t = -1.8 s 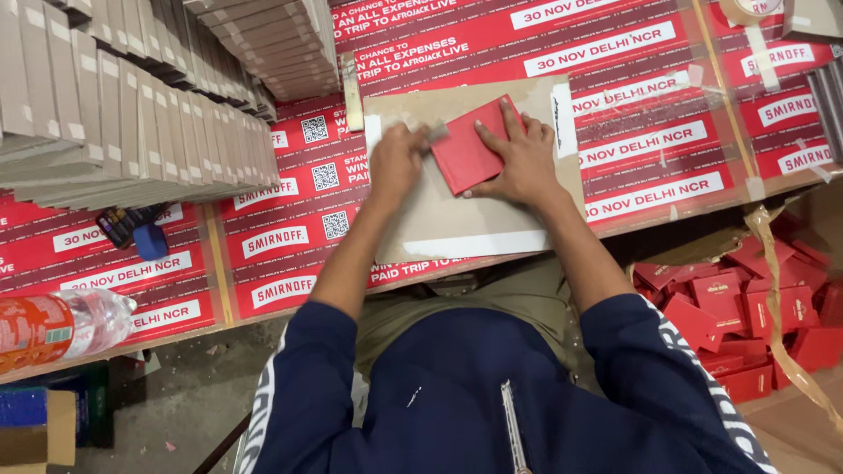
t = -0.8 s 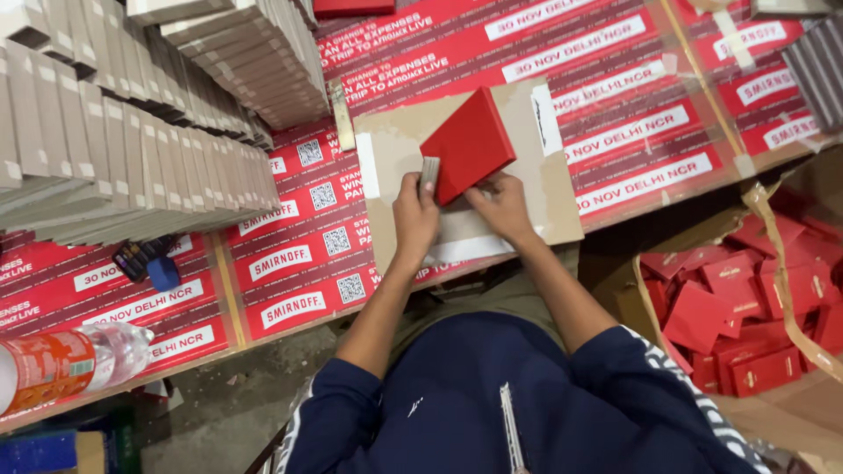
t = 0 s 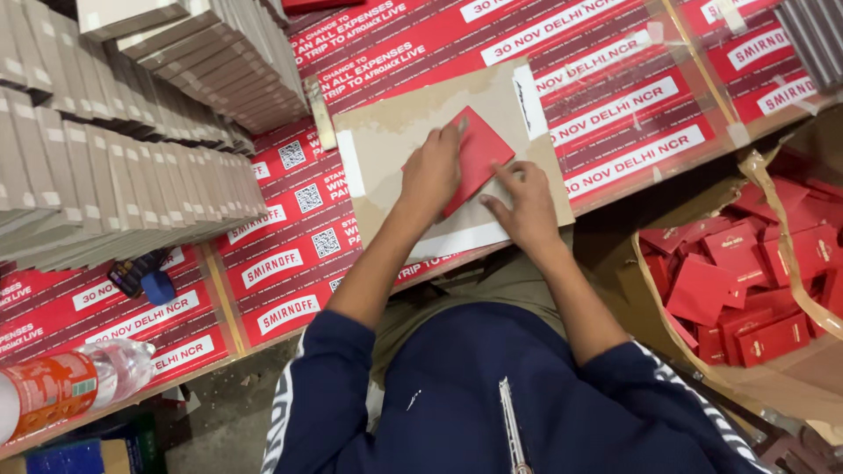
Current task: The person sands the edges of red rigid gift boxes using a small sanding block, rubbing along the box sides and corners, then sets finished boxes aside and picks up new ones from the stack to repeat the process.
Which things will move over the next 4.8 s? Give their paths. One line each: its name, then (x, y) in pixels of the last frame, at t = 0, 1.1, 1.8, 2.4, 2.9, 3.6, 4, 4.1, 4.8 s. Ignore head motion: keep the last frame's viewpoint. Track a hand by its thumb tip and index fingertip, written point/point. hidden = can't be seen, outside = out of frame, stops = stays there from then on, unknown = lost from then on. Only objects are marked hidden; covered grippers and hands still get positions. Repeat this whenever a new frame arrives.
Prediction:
red gift box: (466, 161) (436, 168) (430, 168) (427, 177) (430, 164) (426, 166) (431, 189) (432, 188) (473, 218)
small gray sanding block: (460, 130) (449, 120) (390, 136) (398, 183) (383, 187) (363, 178) (389, 179) (391, 178) (420, 226)
left hand: (450, 146)/(451, 132) (442, 129)/(439, 122) (375, 162)/(378, 131) (385, 187)/(393, 161) (377, 203)/(376, 181) (362, 195)/(364, 183) (393, 193)/(387, 194) (397, 193)/(391, 191) (400, 230)/(424, 222)
right hand: (484, 200)/(495, 162) (449, 158)/(464, 144) (455, 188)/(460, 185) (452, 200)/(450, 197) (445, 234)/(448, 201) (451, 228)/(446, 205) (460, 195)/(468, 179) (457, 183)/(477, 163) (465, 191)/(456, 175)

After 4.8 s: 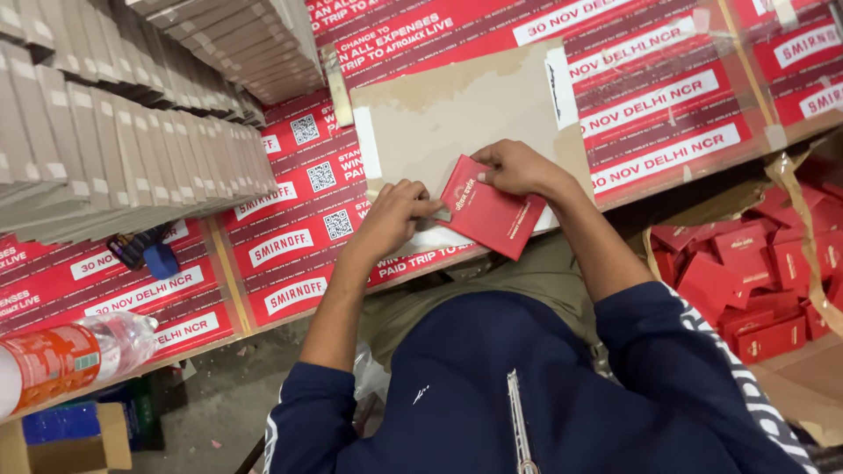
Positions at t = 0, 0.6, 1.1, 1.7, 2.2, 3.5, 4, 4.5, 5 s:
red gift box: (490, 207) (492, 209) (491, 207) (470, 158) (454, 163) (472, 156) stops
small gray sanding block: (437, 213) (458, 162) (419, 232) (426, 128) (470, 199) (408, 161) (447, 212) (421, 128) (427, 144)
left hand: (416, 216)/(443, 209) (452, 177)/(463, 163) (407, 238)/(416, 223) (410, 161)/(416, 120) (465, 221)/(483, 175) (395, 175)/(402, 157) (427, 224)/(439, 205) (411, 149)/(418, 127) (435, 172)/(437, 156)
right hand: (485, 178)/(475, 161) (485, 178)/(473, 169) (478, 188)/(479, 171) (484, 182)/(497, 195) (468, 202)/(475, 200) (462, 230)/(458, 199) (463, 226)/(460, 202) (461, 232)/(456, 198) (462, 233)/(457, 197)

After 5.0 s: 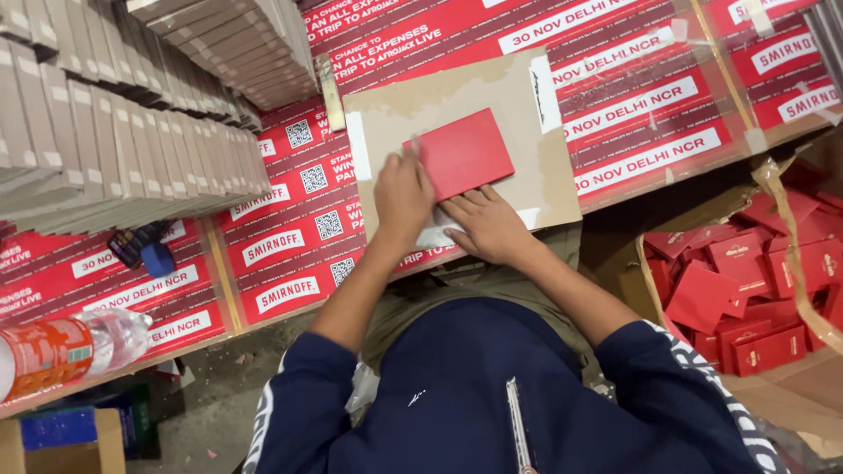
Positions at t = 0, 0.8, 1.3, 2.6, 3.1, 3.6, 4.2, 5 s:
red gift box: (462, 154) (453, 154) (477, 156) (467, 164) (466, 160) (467, 159) (466, 157) (449, 183)
small gray sanding block: (415, 147) (520, 164) (464, 125) (495, 140) (443, 161) (478, 229) (508, 223) (397, 173)
left hand: (423, 174)/(424, 159) (498, 172)/(507, 160) (452, 135)/(448, 129) (479, 148)/(487, 136) (431, 174)/(443, 161) (457, 234)/(469, 215) (489, 241)/(492, 217) (427, 186)/(416, 174)
right hand: (448, 233)/(444, 198) (449, 237)/(449, 212) (466, 216)/(473, 206) (512, 200)/(520, 166) (498, 190)/(506, 168) (493, 185)/(500, 172) (492, 181)/(498, 171) (495, 179)/(488, 174)

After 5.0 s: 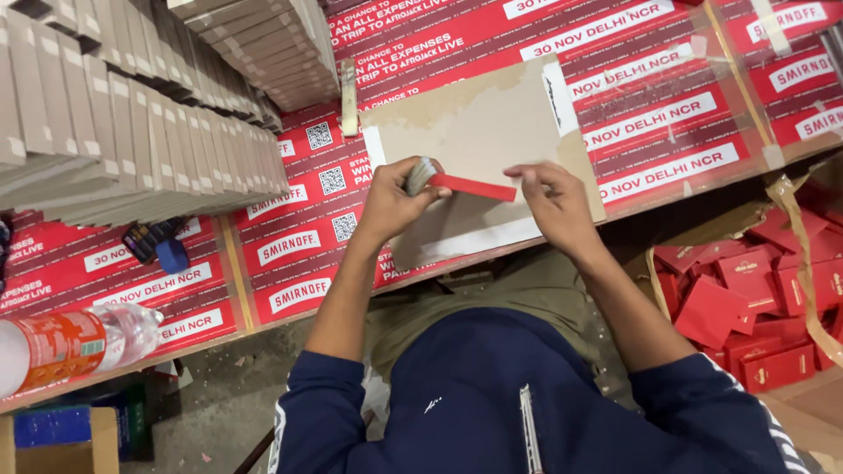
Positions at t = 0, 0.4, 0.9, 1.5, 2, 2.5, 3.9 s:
red gift box: (472, 188) (482, 179) (477, 175) (479, 174) (445, 175) (438, 180) (421, 165)
small gray sanding block: (420, 176) (428, 176) (422, 177) (425, 171) (408, 142) (450, 198) (473, 197)
left hand: (450, 191)/(439, 179) (458, 180)/(453, 165) (454, 174)/(454, 162) (459, 169)/(451, 160) (402, 169)/(403, 127) (427, 241)/(453, 190) (464, 198)/(471, 177)
right hand: (517, 185)/(509, 181) (484, 182)/(483, 167) (479, 172)/(483, 160) (499, 184)/(520, 175) (466, 204)/(469, 198) (452, 224)/(456, 227) (457, 199)/(454, 174)

